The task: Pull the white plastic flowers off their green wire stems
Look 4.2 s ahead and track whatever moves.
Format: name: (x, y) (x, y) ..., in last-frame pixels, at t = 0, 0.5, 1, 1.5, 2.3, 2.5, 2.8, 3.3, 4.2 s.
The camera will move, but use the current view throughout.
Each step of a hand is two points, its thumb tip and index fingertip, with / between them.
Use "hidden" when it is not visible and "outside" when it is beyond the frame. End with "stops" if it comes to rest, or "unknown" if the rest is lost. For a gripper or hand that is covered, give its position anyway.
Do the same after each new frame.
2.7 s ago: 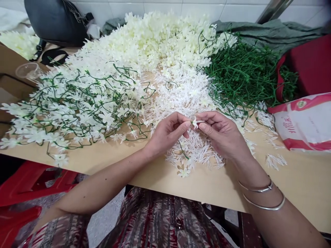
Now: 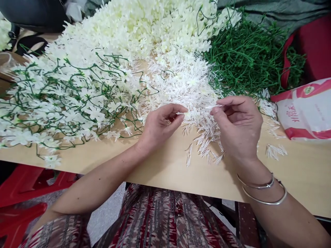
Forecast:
small white plastic flower: (188, 115) (188, 113) (187, 112) (182, 111) (185, 111) (186, 114) (188, 114) (190, 118) (193, 117)
left hand: (184, 117)/(185, 113) (185, 116)/(185, 110) (184, 114)/(184, 112) (181, 111)/(179, 111) (186, 111)/(181, 113) (185, 111)/(182, 114) (189, 113)/(184, 115) (195, 119)/(191, 120) (194, 118)/(194, 117)
right hand: (211, 109)/(215, 105) (196, 117)/(196, 113) (202, 114)/(205, 114) (208, 112)/(206, 108) (201, 116)/(203, 116) (200, 116)/(205, 117) (197, 120)/(207, 122) (193, 122)/(196, 129) (194, 122)/(199, 116)

